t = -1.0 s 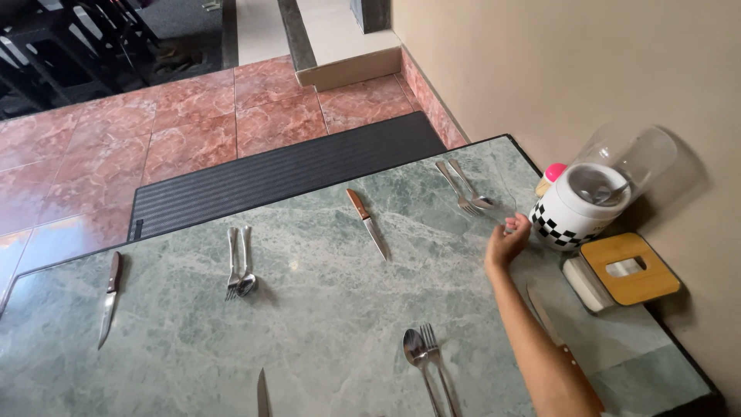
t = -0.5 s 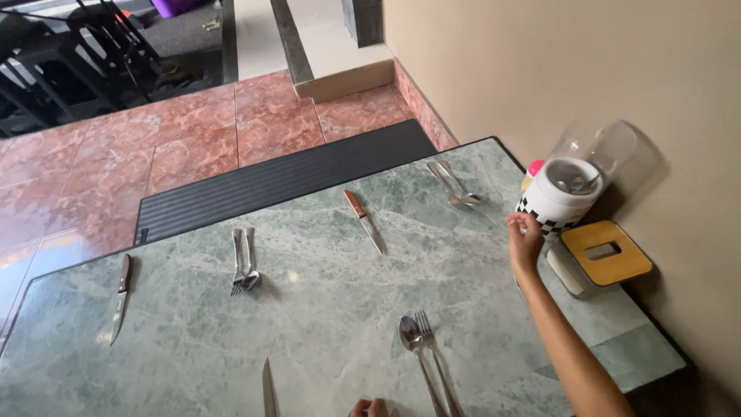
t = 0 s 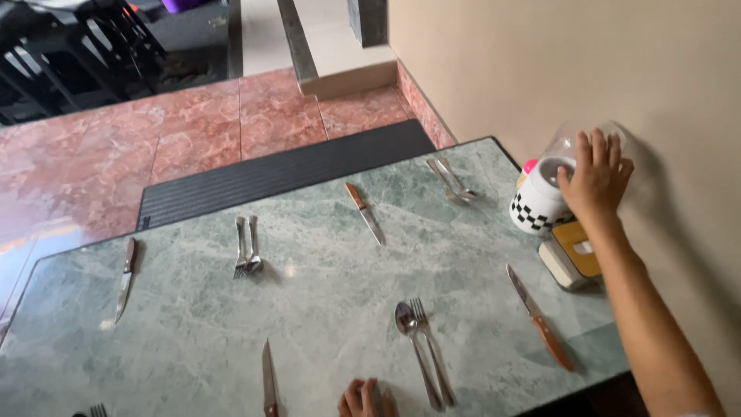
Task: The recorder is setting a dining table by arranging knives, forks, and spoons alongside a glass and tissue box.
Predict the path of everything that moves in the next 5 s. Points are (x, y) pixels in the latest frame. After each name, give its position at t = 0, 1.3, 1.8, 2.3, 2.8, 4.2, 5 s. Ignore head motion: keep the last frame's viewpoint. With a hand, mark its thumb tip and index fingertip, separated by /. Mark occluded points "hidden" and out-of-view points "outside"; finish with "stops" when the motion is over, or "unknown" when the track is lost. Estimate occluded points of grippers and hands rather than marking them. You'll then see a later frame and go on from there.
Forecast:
silver fork: (432, 346) (432, 346) (413, 346) (409, 340) (404, 339) (417, 333) (417, 333)
silver spoon: (418, 352) (418, 352) (418, 352) (398, 346) (393, 345) (406, 337) (406, 337)
right hand: (561, 170)/(582, 139) (434, 368)/(429, 343) (422, 375)/(415, 350) (414, 359)/(406, 339) (414, 365)/(403, 344) (501, 299)/(502, 281) (430, 369)/(425, 336)

